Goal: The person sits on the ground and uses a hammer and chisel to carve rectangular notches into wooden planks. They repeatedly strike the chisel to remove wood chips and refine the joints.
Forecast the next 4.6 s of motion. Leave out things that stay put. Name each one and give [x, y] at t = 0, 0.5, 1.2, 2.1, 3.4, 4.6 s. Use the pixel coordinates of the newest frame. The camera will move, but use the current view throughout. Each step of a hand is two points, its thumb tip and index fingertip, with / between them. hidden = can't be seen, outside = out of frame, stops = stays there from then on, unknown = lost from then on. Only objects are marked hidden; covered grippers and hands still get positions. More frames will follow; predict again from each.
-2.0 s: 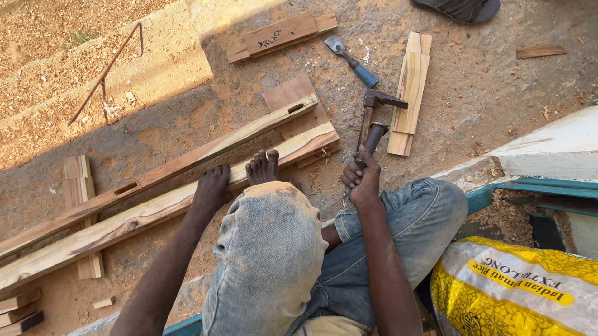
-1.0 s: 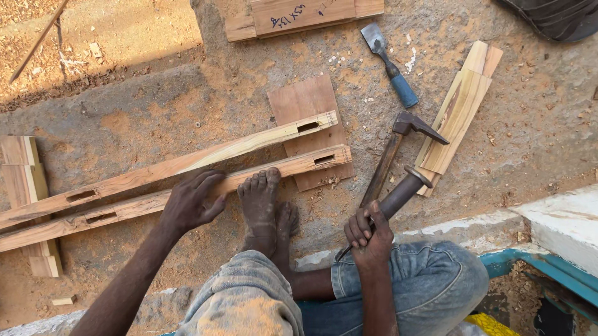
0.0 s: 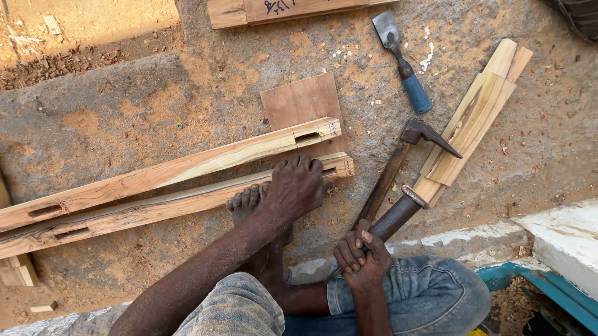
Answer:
black-handled mortise chisel: [383, 229] [394, 257] [307, 182] [311, 177] [344, 169] [328, 162]
wooden-handled adze hammer: [394, 166] [394, 166] [389, 163] [388, 173] [422, 321] [423, 313]
left hand: [326, 186]/[312, 171] [339, 199]/[322, 163] [351, 184]/[336, 184] [352, 172]/[334, 179] [386, 179]/[366, 177] [367, 156]/[351, 165]
right hand: [366, 234]/[363, 246] [359, 252]/[366, 254] [364, 180]/[399, 169] [370, 183]/[376, 180] [385, 334]/outside [394, 323]/[400, 319]

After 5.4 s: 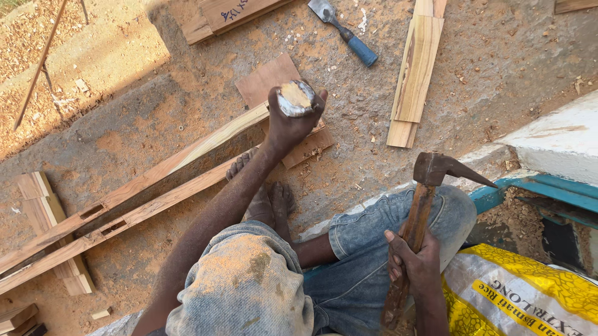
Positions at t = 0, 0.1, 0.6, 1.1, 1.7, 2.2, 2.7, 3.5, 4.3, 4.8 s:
black-handled mortise chisel: [297, 103] [313, 118] [330, 149] [330, 135] [291, 110] [322, 108] [288, 92] [294, 98] [302, 104] [310, 122]
wooden-handled adze hammer: [418, 219] [429, 210] [377, 160] [374, 157] [372, 177] [425, 223] [434, 224] [430, 220] [499, 188] [361, 150]
left hand: [329, 97]/[321, 103] [343, 116]/[335, 113] [348, 156]/[345, 129] [345, 143]/[342, 125] [318, 113]/[309, 102] [341, 123]/[322, 88] [318, 76]/[307, 81] [322, 96]/[308, 92] [330, 103]/[313, 89] [324, 137]/[309, 105]
right hand: [388, 233]/[399, 235] [396, 227]/[405, 232] [385, 189]/[399, 180] [384, 191]/[398, 176] [379, 217]/[389, 209] [399, 243]/[411, 248] [403, 242]/[413, 248] [397, 234]/[407, 242] [418, 201]/[431, 213] [355, 183]/[368, 178]

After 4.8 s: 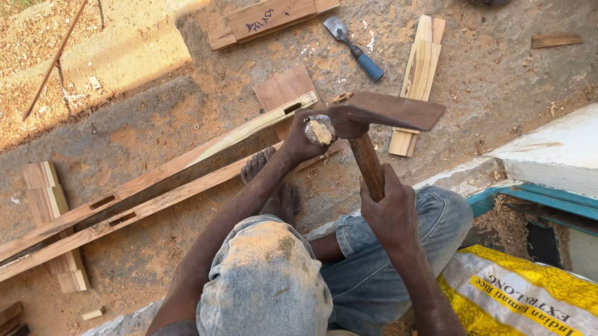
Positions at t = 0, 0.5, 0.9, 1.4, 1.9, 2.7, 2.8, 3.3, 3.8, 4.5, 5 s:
black-handled mortise chisel: [318, 133] [297, 146] [305, 110] [267, 56] [271, 61] [269, 47] stops
wooden-handled adze hammer: [366, 159] [337, 167] [381, 179] [360, 155] [357, 164] stops
thin wood splinter: hidden hidden hidden hidden hidden [317, 169] [318, 180] [491, 183] [504, 129] stops
left hand: [329, 147]/[317, 117] [320, 139]/[318, 118] [319, 98]/[311, 108] [291, 64]/[293, 59] [292, 74]/[298, 62] [303, 120]/[305, 111] [304, 136]/[304, 126] [319, 151]/[309, 135] [307, 149]/[310, 138] [319, 179]/[319, 171] [308, 147]/[310, 143]
right hand: [364, 187]/[375, 182] [353, 200]/[363, 177] [365, 184]/[375, 189] [351, 150]/[367, 131] [328, 144]/[317, 138] [324, 150]/[325, 144] [322, 156]/[325, 149] [468, 161]/[433, 146] [347, 179]/[365, 160] stops

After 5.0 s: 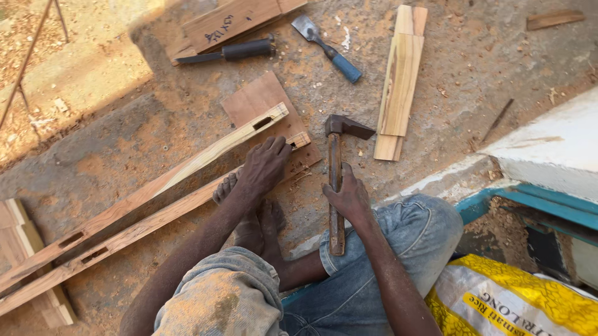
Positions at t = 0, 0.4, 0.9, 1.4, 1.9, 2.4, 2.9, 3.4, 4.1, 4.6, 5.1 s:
blue-handled wide chisel: [328, 50] [328, 50] [319, 49] [333, 126] [276, 116] stops
left hand: [281, 156]/[283, 151] [333, 183]/[324, 176] [278, 214]/[283, 200] [342, 146]/[350, 108] [300, 117]/[295, 123] [297, 114]/[290, 128] [295, 113]/[288, 128] [299, 114]/[289, 129] [297, 113]/[291, 128] stops
right hand: [325, 188]/[347, 164] [348, 171]/[359, 166] [330, 79]/[341, 58] [327, 141]/[313, 123] [322, 187]/[332, 177] [324, 180]/[326, 175] stops

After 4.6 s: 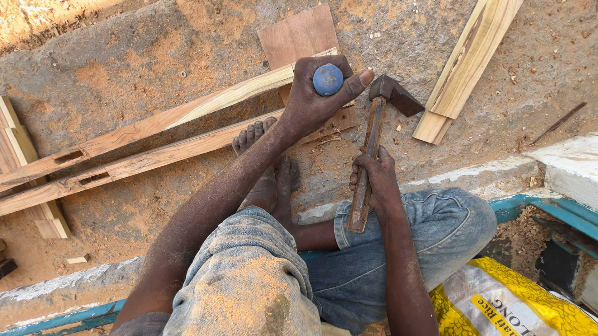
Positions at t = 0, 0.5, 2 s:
wooden-handled adze hammer: [371, 143] [371, 143] [446, 170]
blue-handled wide chisel: [327, 80] [328, 80] [341, 135]
left hand: [367, 80]/[347, 96] [366, 77]/[347, 95] [377, 134]/[354, 144]
right hand: [359, 156]/[361, 148] [359, 156]/[361, 148] [401, 205]/[420, 200]

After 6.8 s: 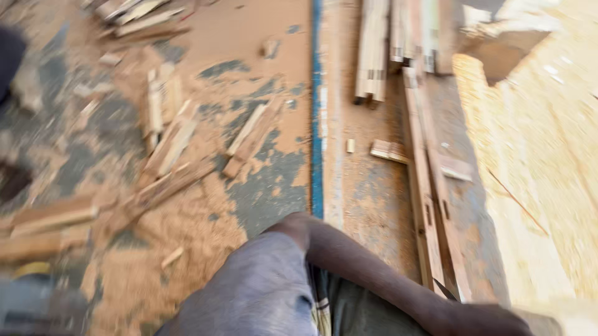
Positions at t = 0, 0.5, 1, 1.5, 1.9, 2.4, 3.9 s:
long reddish mortised plank: [422, 182] [428, 193] [462, 203] [490, 209] stops
blue-handled wide chisel: hidden [410, 211] [440, 195] [573, 329] outside outside outside
right hand: [420, 272]/[446, 275] outside outside outside outside outside outside

